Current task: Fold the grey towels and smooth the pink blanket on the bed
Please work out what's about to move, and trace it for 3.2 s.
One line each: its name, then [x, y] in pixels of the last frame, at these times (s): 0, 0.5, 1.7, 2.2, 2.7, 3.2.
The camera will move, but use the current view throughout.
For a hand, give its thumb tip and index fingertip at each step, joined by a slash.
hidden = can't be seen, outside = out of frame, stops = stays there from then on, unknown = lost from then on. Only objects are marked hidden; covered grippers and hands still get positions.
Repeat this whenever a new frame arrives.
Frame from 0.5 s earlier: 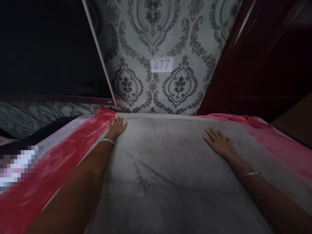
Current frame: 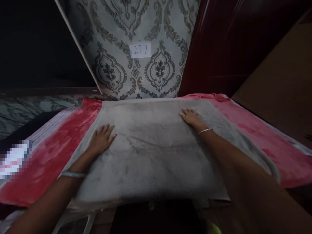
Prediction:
left hand: [115, 135]/[114, 127] [99, 142]/[97, 133] [103, 165]/[101, 151] unknown

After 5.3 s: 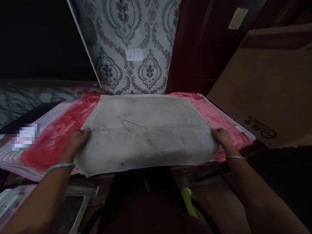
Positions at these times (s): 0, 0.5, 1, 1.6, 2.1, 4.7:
left hand: [89, 131]/[84, 136] [87, 129]/[84, 129] unknown
right hand: [214, 130]/[214, 133] [211, 129]/[212, 130] [176, 128]/[176, 123] [161, 121]/[159, 116] [168, 118]/[169, 113] [164, 99]/[164, 94]

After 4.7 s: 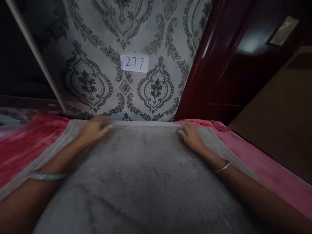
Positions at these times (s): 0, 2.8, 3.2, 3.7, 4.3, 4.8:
left hand: [111, 128]/[109, 120] outside/[95, 210] [120, 215]/[119, 183] outside/[7, 201] [87, 192]/[89, 170] [71, 168]/[70, 157]
right hand: [180, 132]/[179, 123] outside/[238, 202] [186, 228]/[177, 197] [184, 226]/[175, 195] [182, 193]/[174, 173] [193, 171]/[187, 158]

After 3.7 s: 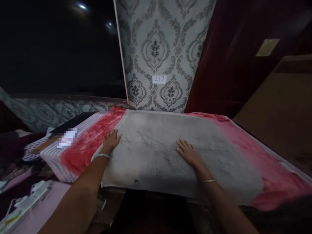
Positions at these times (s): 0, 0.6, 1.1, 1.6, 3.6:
left hand: [121, 135]/[118, 130] [140, 132]/[139, 127] [132, 126]/[130, 123] [150, 121]/[149, 116] [144, 152]/[144, 144]
right hand: [178, 149]/[177, 142] [179, 138]/[177, 133] [190, 137]/[189, 132] [175, 125]/[175, 121] [205, 157]/[204, 149]

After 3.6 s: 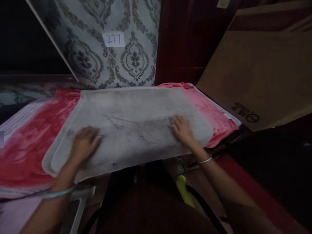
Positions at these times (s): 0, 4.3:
left hand: [111, 139]/[111, 131] [70, 140]/[72, 133]
right hand: [172, 126]/[171, 119] [199, 119]/[197, 117]

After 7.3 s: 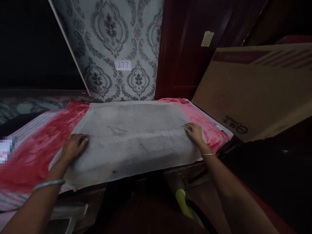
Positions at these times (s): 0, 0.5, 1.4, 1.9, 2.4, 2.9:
grey towel: [139, 135] [139, 135] [139, 137] [137, 144] [135, 137] [132, 114]
left hand: [87, 140]/[87, 138] [99, 138]/[99, 139] [90, 138]/[90, 141] [66, 145]/[66, 149] [4, 120]/[5, 119] [52, 68]/[46, 69]
right hand: [186, 129]/[184, 126] [178, 130]/[175, 130] [182, 130]/[181, 131] [198, 135]/[197, 135] [227, 112]/[225, 110] [197, 77]/[198, 78]

